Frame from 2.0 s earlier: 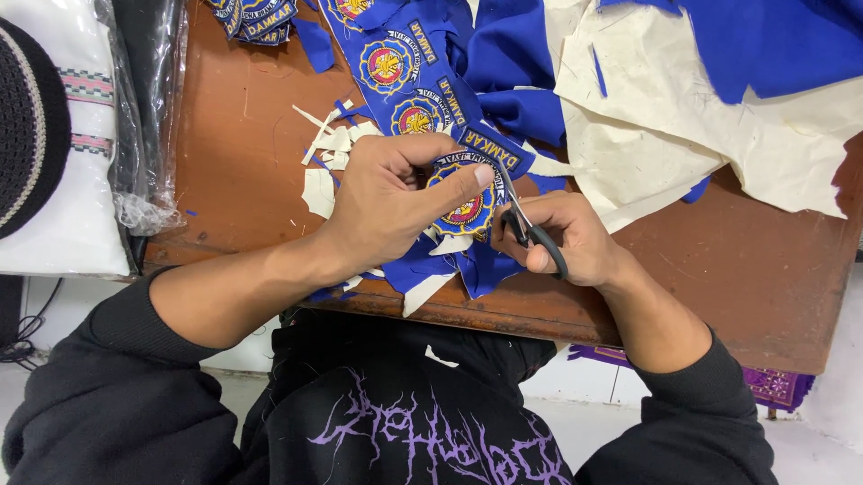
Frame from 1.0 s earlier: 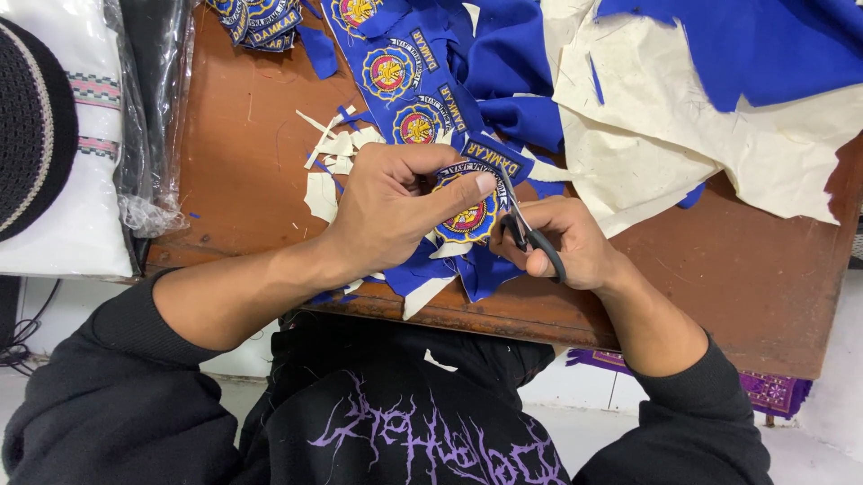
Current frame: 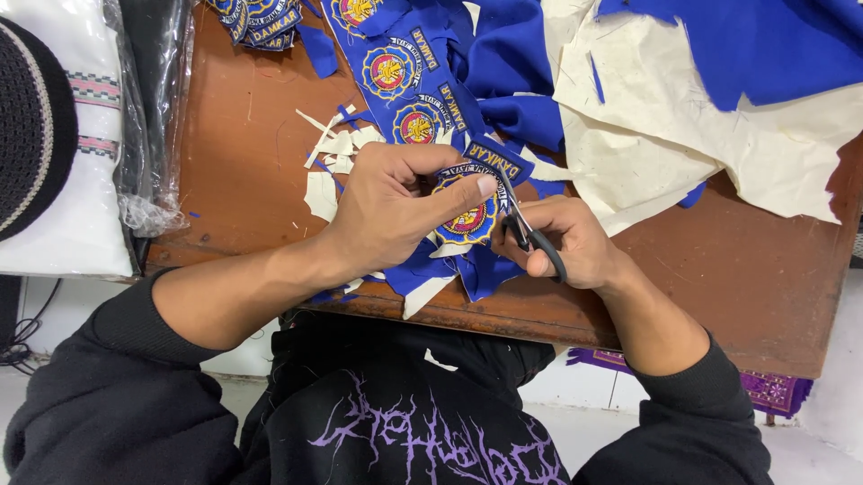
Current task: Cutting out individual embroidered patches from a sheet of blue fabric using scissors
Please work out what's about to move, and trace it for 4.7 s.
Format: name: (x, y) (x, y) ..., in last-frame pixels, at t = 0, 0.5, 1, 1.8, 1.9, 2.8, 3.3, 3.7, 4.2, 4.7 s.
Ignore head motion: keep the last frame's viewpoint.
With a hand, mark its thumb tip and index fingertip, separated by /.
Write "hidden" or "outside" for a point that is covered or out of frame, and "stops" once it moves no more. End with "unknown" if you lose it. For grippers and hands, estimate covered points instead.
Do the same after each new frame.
black-handled scissors: (520, 220) (521, 220) (521, 224) (521, 226) (521, 226) (525, 226) (527, 231) (532, 239) (533, 246) (533, 260)
embroidered DAMKAR patch: (476, 197) (475, 197) (477, 203) (477, 204) (477, 205) (490, 212) (493, 217) (495, 226) stops
left hand: (490, 177)/(421, 206) (491, 179)/(412, 199) (495, 187)/(420, 207) (494, 188)/(423, 210) (495, 185)/(422, 209) (489, 187)/(488, 192) (482, 189)/(479, 201) (486, 198)/(486, 210) stops
right hand: (529, 268)/(537, 265) (532, 267)/(538, 264) (539, 268)/(534, 266) (533, 271)/(533, 267) (534, 272)/(534, 264) (542, 268)/(522, 268) (534, 271)/(509, 259) (536, 281)/(496, 258) (524, 281)/(488, 252) (505, 277)/(480, 246)

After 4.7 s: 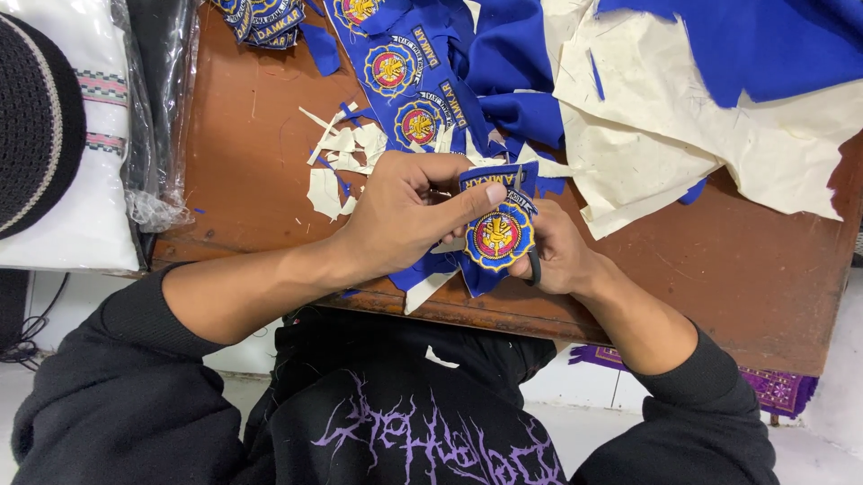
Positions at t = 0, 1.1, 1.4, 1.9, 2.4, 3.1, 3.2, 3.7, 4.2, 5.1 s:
black-handled scissors: (533, 253) (530, 244) (514, 230) (519, 231) (530, 229) (580, 144) (535, 183) (518, 192) (514, 198) (512, 199)
embroidered DAMKAR patch: (499, 218) (521, 206) (530, 206) (536, 197) (542, 192) (469, 133) (495, 126) (500, 158) (501, 160) (506, 166)
left hand: (486, 190)/(488, 204) (498, 197)/(503, 218) (492, 177)/(491, 198) (494, 179)/(497, 185) (495, 178)/(499, 184) (458, 123)/(445, 146) (464, 128)/(453, 144) (477, 141)/(460, 159) (482, 158)/(475, 168) (489, 174)/(480, 176)
right hand: (505, 270)/(480, 240) (495, 243)/(494, 243) (501, 255)/(489, 239) (505, 257)/(482, 256) (515, 249)/(495, 266) (567, 167)/(551, 200) (511, 217)/(539, 222) (497, 210)/(548, 213) (488, 225)/(544, 222) (485, 221)/(541, 226)

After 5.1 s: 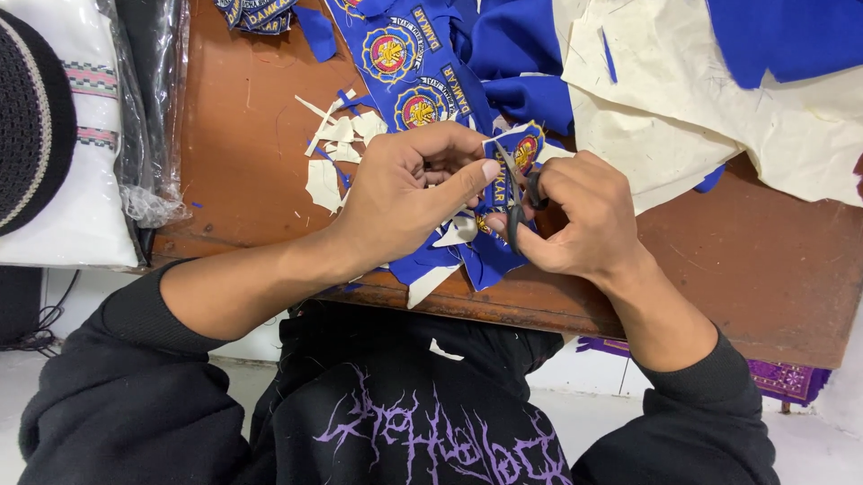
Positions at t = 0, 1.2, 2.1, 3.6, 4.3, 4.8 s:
black-handled scissors: (518, 191) (524, 204) (520, 210) stops
embroidered DAMKAR patch: (511, 158) (499, 179) (497, 184) (501, 184) (507, 188) (507, 190)
left hand: (492, 167)/(483, 169) (498, 157)/(482, 186) (500, 165)/(487, 186) (500, 167)/(479, 182) (502, 170)/(489, 178) (502, 172)/(488, 180)
right hand: (489, 214)/(548, 220) (517, 226)/(532, 250) (510, 237)/(516, 248) (512, 235)/(507, 246) (527, 234)/(524, 253) (522, 242)/(489, 231)

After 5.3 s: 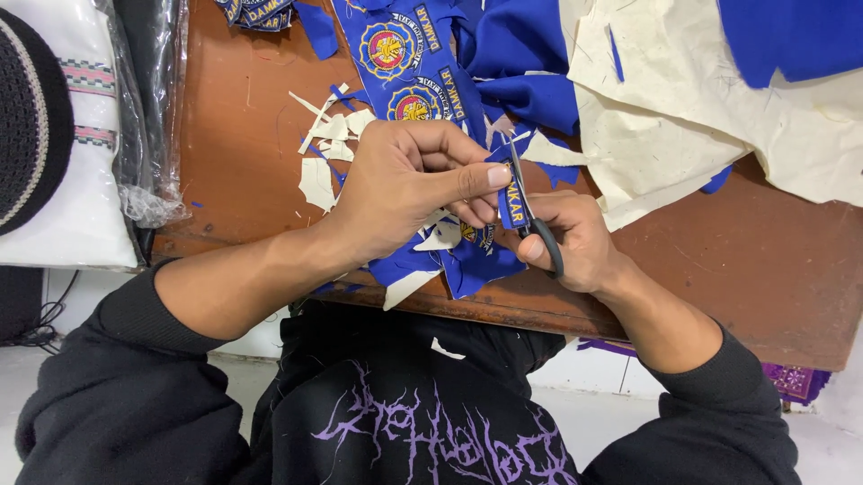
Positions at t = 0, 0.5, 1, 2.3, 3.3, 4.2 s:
black-handled scissors: (526, 213) (524, 209) (519, 212) (522, 204) (547, 166) (541, 191)
embroidered DAMKAR patch: (510, 193) (507, 189) (502, 183) (504, 203) (508, 189) (488, 185)
left hand: (505, 175)/(490, 183) (503, 173)/(488, 182) (494, 154)/(487, 157) (503, 176)/(495, 183) (504, 156)/(509, 142) (482, 133)/(489, 129)
right hand: (521, 246)/(493, 233) (517, 241)/(516, 252) (497, 238)/(512, 244) (502, 247)/(544, 241) (509, 191)/(522, 190) (516, 220)/(533, 218)

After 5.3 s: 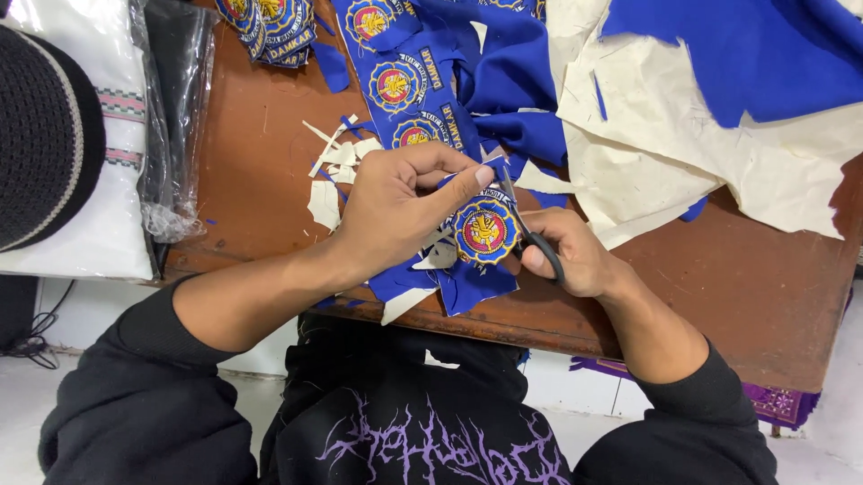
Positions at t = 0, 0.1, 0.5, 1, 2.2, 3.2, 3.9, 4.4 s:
embroidered DAMKAR patch: (485, 220) (484, 222) (490, 228) (494, 226) (492, 236) (490, 234) stops
left hand: (485, 172)/(492, 178) (485, 173)/(492, 179) (493, 178)/(500, 180) (496, 176)/(501, 180) (496, 188)/(501, 188) stops

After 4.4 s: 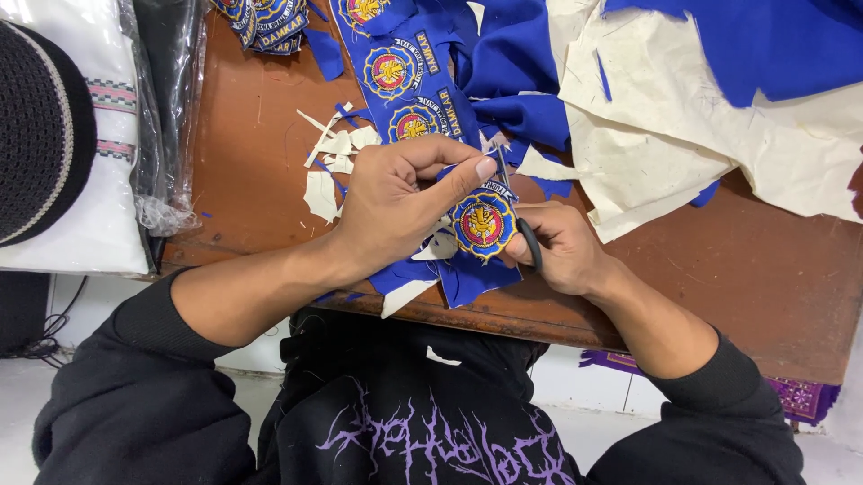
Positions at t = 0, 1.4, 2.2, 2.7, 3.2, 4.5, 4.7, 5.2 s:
black-handled scissors: (516, 213) (564, 168) (562, 170) (558, 169) (525, 192) (522, 214) stops
embroidered DAMKAR patch: (483, 214) (476, 177) (475, 187) (458, 153) (437, 142) (453, 156) stops
left hand: (489, 166)/(493, 164) (494, 180)/(490, 161) (508, 200)/(509, 184) (492, 175)/(484, 162) (477, 158)/(459, 139) (499, 176)/(467, 157) (498, 173)/(476, 159) (498, 177)/(476, 166)
right hand: (509, 238)/(513, 265) (516, 191)/(519, 195) (519, 188)/(526, 192) (513, 193)/(519, 204) (499, 231)/(514, 233) (529, 245)/(515, 270) (525, 246)/(511, 270) (524, 251)/(513, 268)

